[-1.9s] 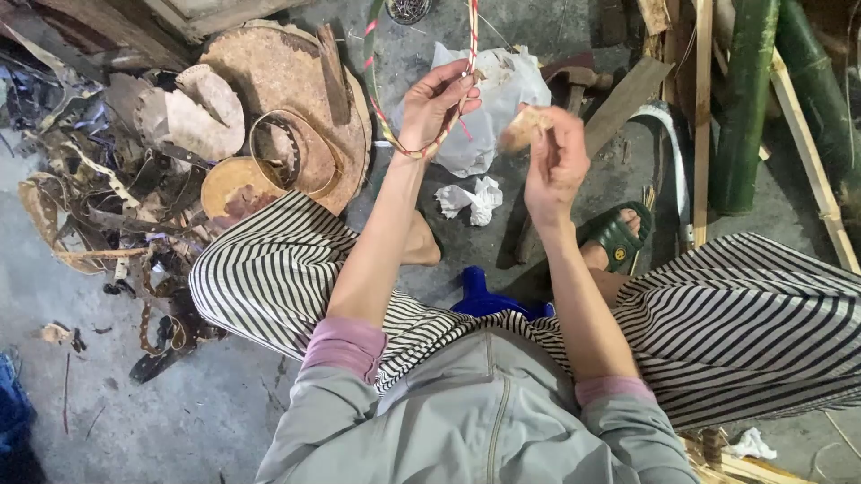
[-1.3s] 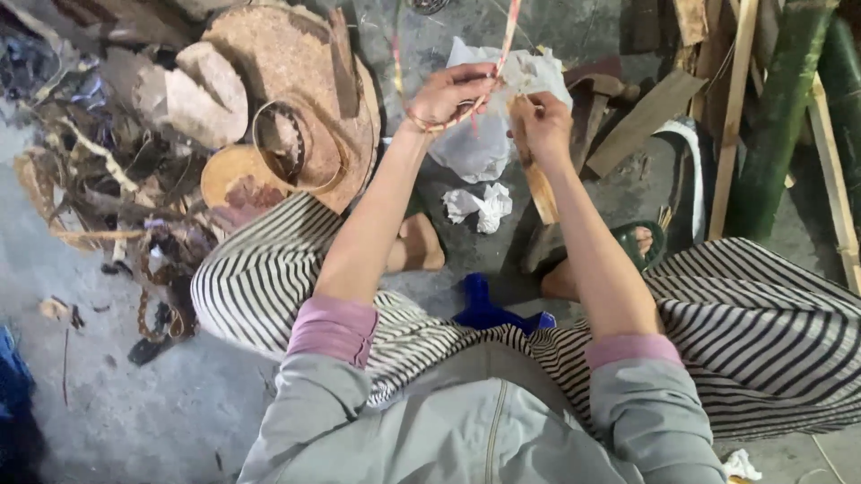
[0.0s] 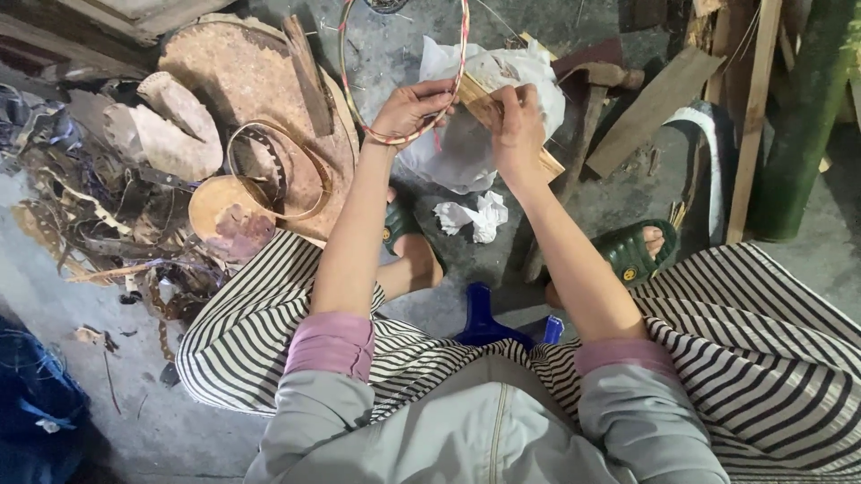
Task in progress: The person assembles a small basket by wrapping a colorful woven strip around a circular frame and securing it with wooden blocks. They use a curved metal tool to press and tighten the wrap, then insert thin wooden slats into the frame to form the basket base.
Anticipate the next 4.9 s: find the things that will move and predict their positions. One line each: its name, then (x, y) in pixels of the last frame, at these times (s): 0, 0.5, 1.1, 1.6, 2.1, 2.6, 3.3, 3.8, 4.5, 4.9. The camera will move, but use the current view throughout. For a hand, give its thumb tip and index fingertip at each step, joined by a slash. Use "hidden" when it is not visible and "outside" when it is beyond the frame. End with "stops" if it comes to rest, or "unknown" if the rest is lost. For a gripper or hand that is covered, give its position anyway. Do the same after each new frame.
bamboo hoop wrapped with red string: (404, 56) (431, 48) (417, 52) (438, 53) (447, 49) (450, 47) (455, 34) (458, 35) (460, 25) (474, 21)
short flat wooden slat: (510, 126) (512, 127) (508, 127) (510, 129) (509, 130) (507, 130) (506, 128) (509, 128) (494, 126) (487, 103)
hammer with wooden handle: (579, 152) (579, 152) (579, 152) (579, 152) (579, 152) (579, 152) (586, 141) (596, 146) (540, 152) (504, 136)
left hand: (449, 101)/(456, 84) (458, 92)/(462, 79) (452, 91)/(456, 79) (459, 92)/(462, 83) (459, 91)/(461, 84) (460, 88)/(464, 82) (459, 85)/(461, 79) (461, 86)/(465, 78) (454, 88)/(456, 83) (452, 64)/(433, 72)
right hand: (494, 103)/(497, 100) (497, 106)/(498, 99) (495, 104)/(498, 98) (498, 107)/(499, 100) (501, 107)/(496, 102) (495, 102)/(495, 101) (577, 156)/(587, 146) (571, 175)/(600, 162) (505, 188)/(520, 184) (483, 164)/(505, 170)

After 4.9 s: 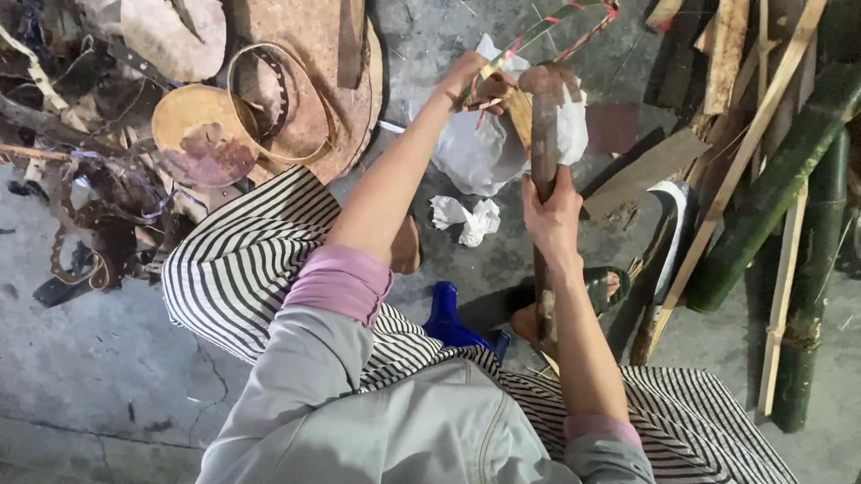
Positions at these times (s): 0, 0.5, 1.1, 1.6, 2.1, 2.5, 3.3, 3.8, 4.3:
bamboo hoop wrapped with red string: (541, 47) (544, 46) (545, 48) (543, 48) (548, 55) (549, 63) (552, 66) (547, 60) (542, 29)
left hand: (505, 77)/(486, 77) (518, 90)/(517, 85) (505, 75)/(516, 83) (491, 67)/(497, 81) (512, 91)/(517, 87) (515, 93)/(514, 93) (504, 72)/(509, 82) (493, 67)/(497, 81) (489, 122)/(498, 83)
right hand: (528, 178)/(545, 190) (526, 171)/(545, 178) (531, 174)/(551, 177) (532, 176)/(553, 178) (533, 174)/(554, 172) (534, 173)/(560, 156) (536, 174)/(556, 176) (535, 170)/(555, 164) (535, 173)/(563, 150)

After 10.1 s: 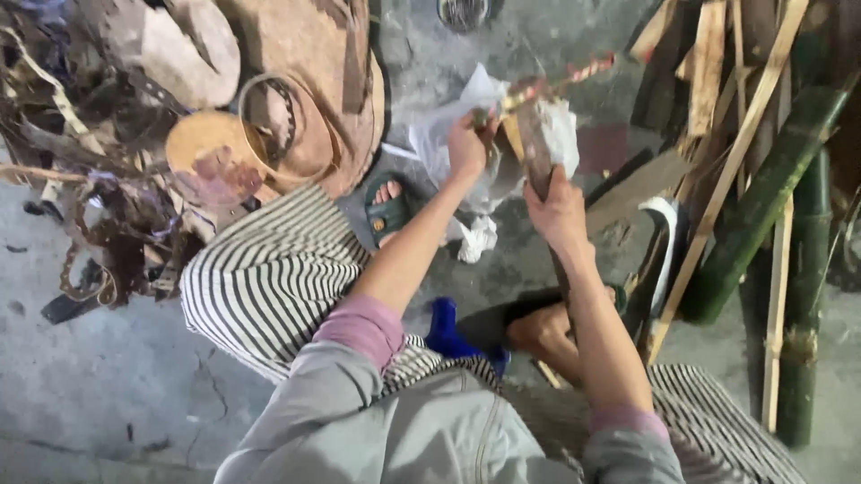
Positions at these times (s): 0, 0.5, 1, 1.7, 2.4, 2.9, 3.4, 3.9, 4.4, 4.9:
bamboo hoop wrapped with red string: (545, 89) (548, 80) (549, 82) (546, 79) (557, 74) (563, 44) (589, 76) (591, 156) (615, 175) (612, 181)
short flat wooden slat: (514, 136) (518, 133) (517, 133) (532, 148) (542, 149) (547, 128) (549, 157) (525, 210) (524, 249) (521, 256)
hammer with wooden handle: (538, 169) (541, 170) (540, 167) (567, 179) (627, 191) stops
left hand: (501, 111)/(496, 116) (503, 112)/(497, 115) (500, 105)/(500, 119) (506, 113)/(496, 114) (507, 109)/(503, 107) (511, 82)/(513, 75) (533, 73)/(534, 45) (542, 129)/(561, 113) (558, 154)/(569, 144) (566, 179)/(580, 164)
right hand: (529, 185)/(551, 176) (525, 178)/(554, 170) (526, 181)/(549, 174) (548, 193)/(569, 192) (557, 167)/(582, 157) (543, 158)/(570, 163) (529, 186)/(560, 190) (495, 258)/(510, 258) (514, 266)/(514, 254) (590, 251)/(593, 234)

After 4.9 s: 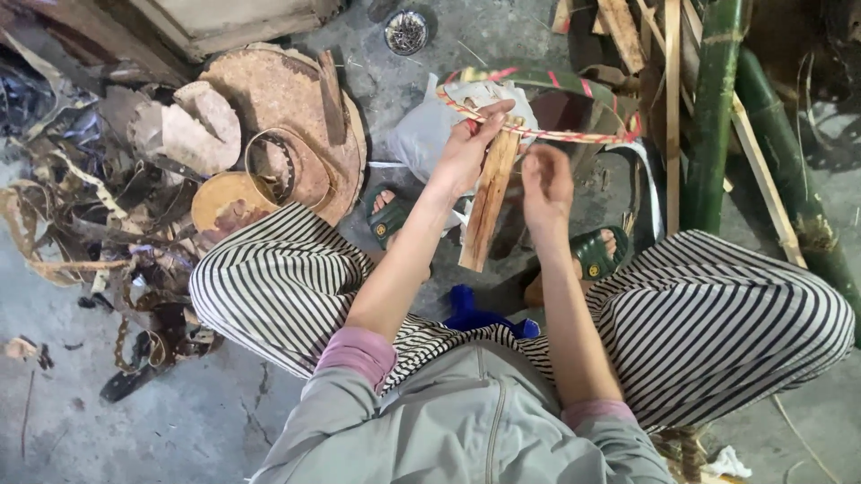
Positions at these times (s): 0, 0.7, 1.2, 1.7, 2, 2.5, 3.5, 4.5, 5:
bamboo hoop wrapped with red string: (538, 105) (552, 248) (541, 270) (540, 269) (546, 264) (551, 253) (553, 223) (570, 179) (562, 172)
short flat wooden slat: (490, 196) (525, 180) (543, 176) (542, 171) (518, 191) (522, 193) (523, 198) (507, 228) (501, 230)
left hand: (501, 115)/(509, 102) (546, 167)/(557, 112) (538, 195)/(553, 149) (539, 189)/(550, 144) (544, 177)/(551, 132) (553, 169)/(556, 123) (552, 154)/(548, 120) (532, 164)/(529, 148) (524, 165)/(522, 165)
right hand: (531, 154)/(532, 143) (548, 162)/(556, 133) (549, 182)/(555, 151) (554, 177)/(559, 151) (560, 168)/(564, 142) (561, 158)/(563, 131) (536, 163)/(547, 136) (540, 167)/(534, 159) (536, 177)/(531, 172)

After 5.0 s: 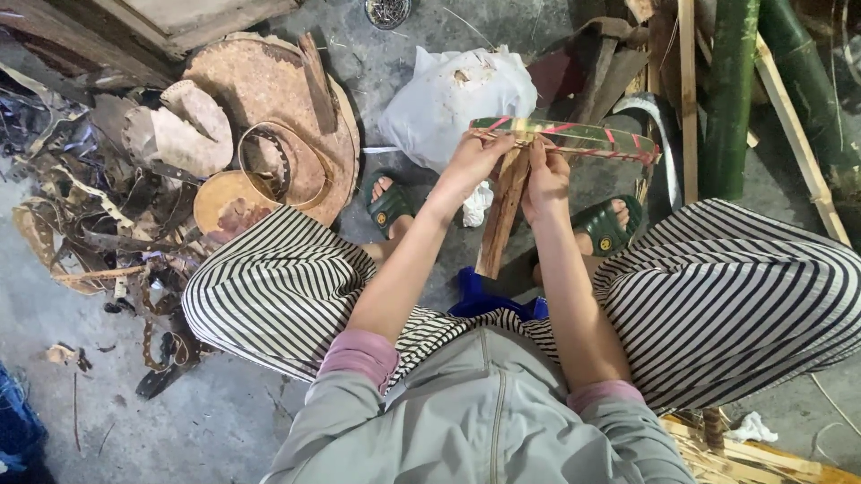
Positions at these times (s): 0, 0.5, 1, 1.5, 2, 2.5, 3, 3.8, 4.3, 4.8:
bamboo hoop wrapped with red string: (565, 140) (533, 115) (471, 53) (464, 53) (466, 53) (465, 61) (469, 64) (455, 32) (455, 36) (449, 25)
short flat wooden slat: (503, 208) (494, 197) (472, 151) (468, 150) (459, 150) (444, 136) (457, 134) (455, 100) stops
left hand: (521, 137)/(519, 137) (471, 128)/(470, 113) (409, 63)/(419, 55) (411, 50)/(415, 46) (416, 53)/(417, 46) (421, 62)/(422, 50) (420, 63)/(421, 56) (406, 41)/(411, 45) (410, 39)/(409, 53) (400, 34)/(399, 50)
right hand: (537, 147)/(533, 142) (501, 129)/(494, 133) (447, 100)/(446, 101) (460, 105)/(455, 97) (460, 112)/(466, 103) (464, 133)/(476, 112) (457, 162)/(463, 148) (458, 131)/(468, 105) (523, 129)/(532, 118) (554, 133)/(582, 118)

